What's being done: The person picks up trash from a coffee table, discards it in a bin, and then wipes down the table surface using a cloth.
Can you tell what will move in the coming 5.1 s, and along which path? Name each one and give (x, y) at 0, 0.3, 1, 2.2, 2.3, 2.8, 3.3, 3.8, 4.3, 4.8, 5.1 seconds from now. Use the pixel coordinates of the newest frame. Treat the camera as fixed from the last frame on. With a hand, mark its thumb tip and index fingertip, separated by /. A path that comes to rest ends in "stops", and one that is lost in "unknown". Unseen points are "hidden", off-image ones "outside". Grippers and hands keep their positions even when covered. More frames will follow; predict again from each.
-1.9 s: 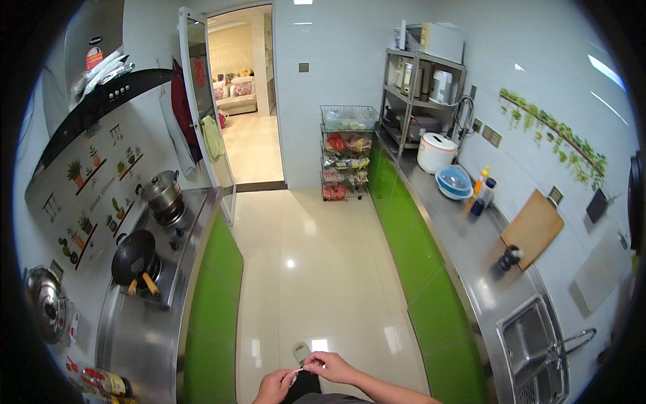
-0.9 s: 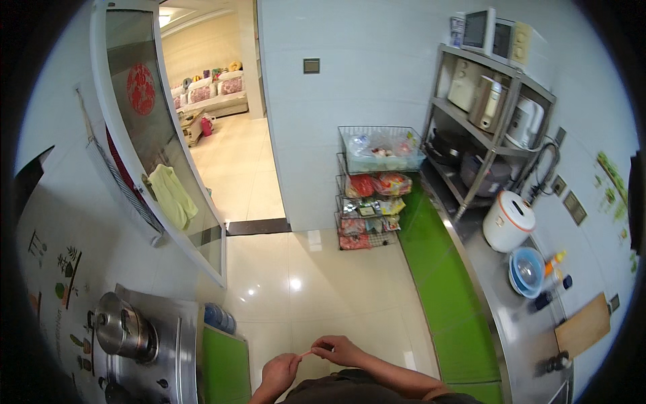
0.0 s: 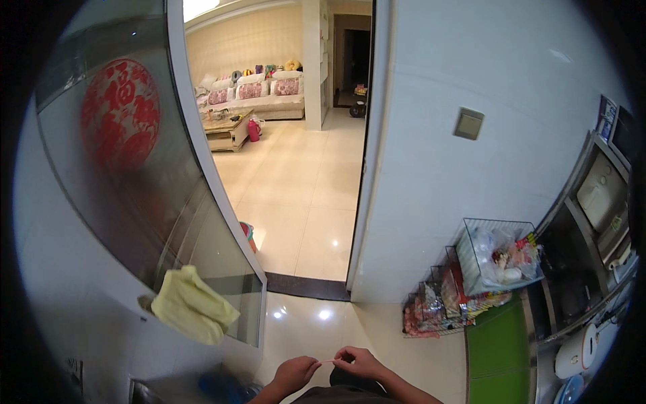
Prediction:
thin pink stick: (327, 362) (306, 299) (276, 196) (303, 130) (304, 126) (316, 115) (319, 95) (321, 88) (326, 79) (320, 65) (316, 65)
left hand: (321, 366)/(316, 365) (302, 301)/(299, 303) (275, 197)/(274, 199) (299, 131)/(298, 133) (299, 125)/(299, 127) (309, 107)/(309, 108) (306, 100)/(305, 101) (308, 91)/(308, 92) (310, 90)/(310, 91) (317, 85)/(316, 87) (316, 85)/(316, 86)
right hand: (335, 362)/(337, 359) (313, 298)/(314, 298) (279, 193)/(281, 196) (306, 129)/(306, 131) (307, 126)/(307, 129) (319, 114)/(319, 116) (320, 95)/(321, 97) (322, 88)/(323, 89) (327, 79)/(328, 79) (322, 66)/(322, 66) (317, 67)/(318, 66)

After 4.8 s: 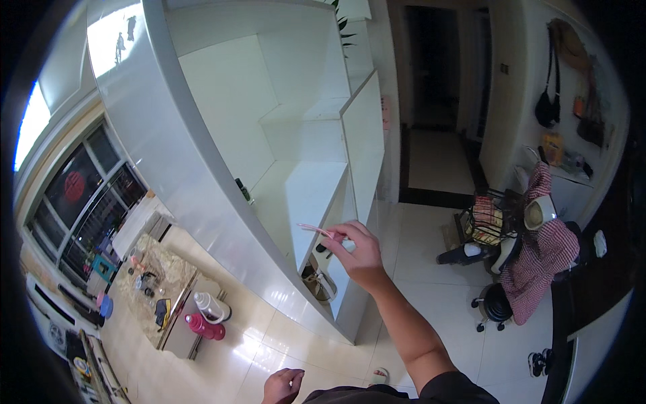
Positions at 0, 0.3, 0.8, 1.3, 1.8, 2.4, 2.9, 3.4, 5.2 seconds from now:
thin pink stick: (316, 229) (292, 225) hidden hidden hidden hidden hidden hidden hidden
clear glass jar: hidden hidden hidden hidden (158, 290) (158, 290) (158, 290) (161, 289) (151, 273)
left hand: (302, 375)/(303, 373) (298, 374)/(299, 371) (277, 381)/(277, 381) (227, 398)/(227, 398) (195, 382)/(196, 383) (165, 351)/(166, 352) (154, 337)/(155, 337) (169, 332)/(171, 333) (198, 289)/(187, 302)
right hand: (326, 243)/(330, 233) (300, 240)/(306, 229) (329, 234)/(334, 226) (260, 311)/(263, 319) (170, 305)/(173, 304) (146, 298)/(147, 297) (163, 301)/(164, 300) (165, 297)/(168, 283) (151, 274)/(147, 271)

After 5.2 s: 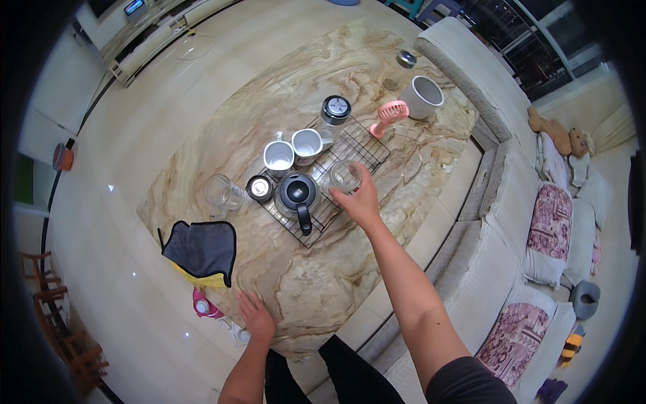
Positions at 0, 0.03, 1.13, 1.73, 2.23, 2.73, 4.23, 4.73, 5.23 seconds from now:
clear glass mug with handle: (222, 193) (222, 193) (222, 193) (227, 207) (338, 257) (375, 164) (370, 151) stops
black and silver lid: (260, 188) (260, 188) (260, 188) (260, 188) (260, 188) (260, 188) (253, 194) (255, 190) (337, 193)
left hand: (280, 319)/(249, 293) (280, 319)/(248, 292) (277, 330)/(261, 312) (277, 340)/(262, 324) (276, 333)/(264, 315) (285, 336)/(265, 314) (293, 333)/(270, 313) (296, 332)/(270, 311) unknown
right hand: (333, 190)/(354, 164) (332, 190)/(353, 163) (243, 241)/(245, 227) (236, 224)/(236, 236) (348, 275)/(347, 280) (377, 182)/(373, 193) (254, 195)/(245, 183) (256, 194)/(248, 183) (323, 209)/(341, 169)

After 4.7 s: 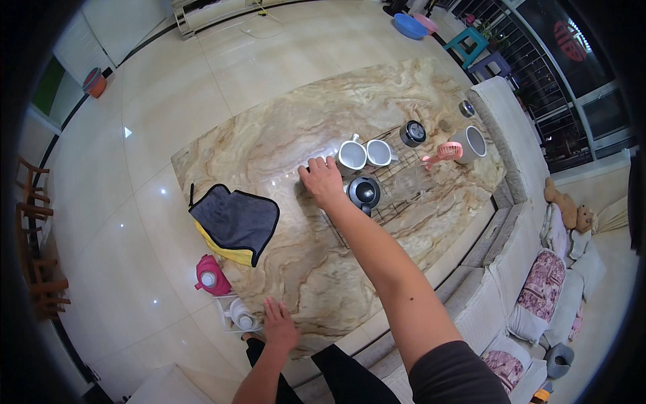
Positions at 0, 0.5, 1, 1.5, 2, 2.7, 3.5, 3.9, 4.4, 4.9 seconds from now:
black and silver lid: (312, 179) (409, 202) (420, 183) (409, 181) stops
gray and yellow cloth: (235, 223) (235, 223) (235, 223) (235, 223) (235, 223) (235, 223) (235, 223) (235, 223) (229, 223) (282, 285)
right hand: (311, 183)/(306, 170) (392, 213)/(415, 183) (406, 186)/(434, 177) (395, 187)/(423, 172) (397, 192)/(427, 167) (397, 191)/(431, 165) (395, 191)/(431, 169) (399, 192)/(434, 175) (246, 246)/(235, 225) (271, 307)/(267, 284)

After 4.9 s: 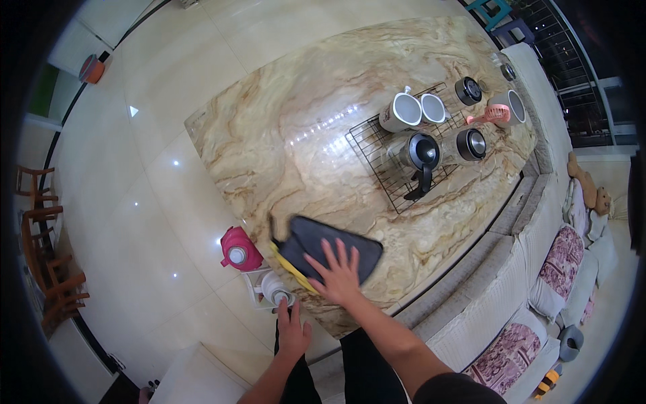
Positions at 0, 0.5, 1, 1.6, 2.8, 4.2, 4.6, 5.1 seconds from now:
gray and yellow cloth: (325, 255) (333, 211) (286, 94) (266, 108) (423, 230) (505, 177) (450, 246) (506, 184)
left hand: (308, 324)/(298, 303) (277, 243)/(253, 226) (278, 231)/(248, 220) (274, 231)/(246, 219) (258, 222)/(235, 213) (378, 277)/(350, 247) (371, 276)/(344, 245) (429, 265)/(414, 247)
right hand: (314, 280)/(310, 256) (317, 233)/(321, 203) (262, 109)/(267, 84) (257, 119)/(263, 93) (406, 246)/(414, 224) (482, 186)/(490, 170) (417, 268)/(414, 247) (477, 202)/(478, 183)

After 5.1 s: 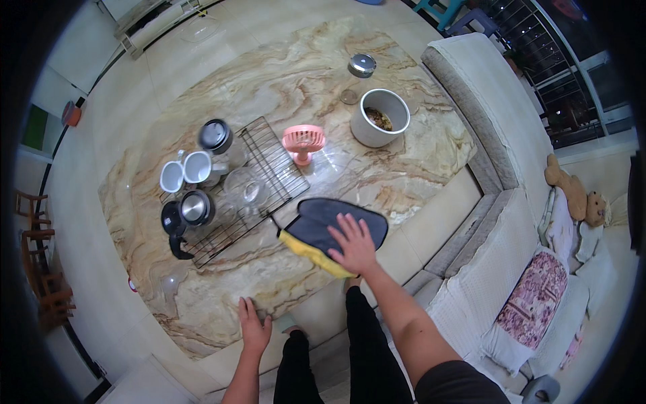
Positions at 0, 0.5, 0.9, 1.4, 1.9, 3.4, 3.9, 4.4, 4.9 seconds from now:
gray and yellow cloth: (333, 234) (405, 157) (392, 151) (392, 151) (392, 151) (392, 151) (392, 151) (392, 151) (397, 173)
pink handheld fan: (303, 142) (303, 142) (301, 145) (304, 145) (288, 178) (284, 172) stops
glass bottle with silver cap: (357, 77) (357, 77) (357, 77) (357, 77) (357, 77) (330, 81) (257, 125) (251, 129) (251, 129)
left hand: (267, 317)/(245, 297) (320, 268)/(282, 247) (323, 269)/(285, 247) (326, 269)/(287, 246) (328, 268)/(288, 246) (325, 267)/(289, 248) (327, 267)/(293, 249) (329, 267)/(292, 247) (326, 269)/(287, 247)
right hand: (331, 251)/(332, 227) (382, 192)/(386, 171) (312, 164)/(309, 139) (302, 165)/(297, 151) (294, 198)/(289, 179) (332, 89)/(341, 59) (264, 140)/(251, 102) (266, 143)/(252, 102) (379, 182)/(385, 162)

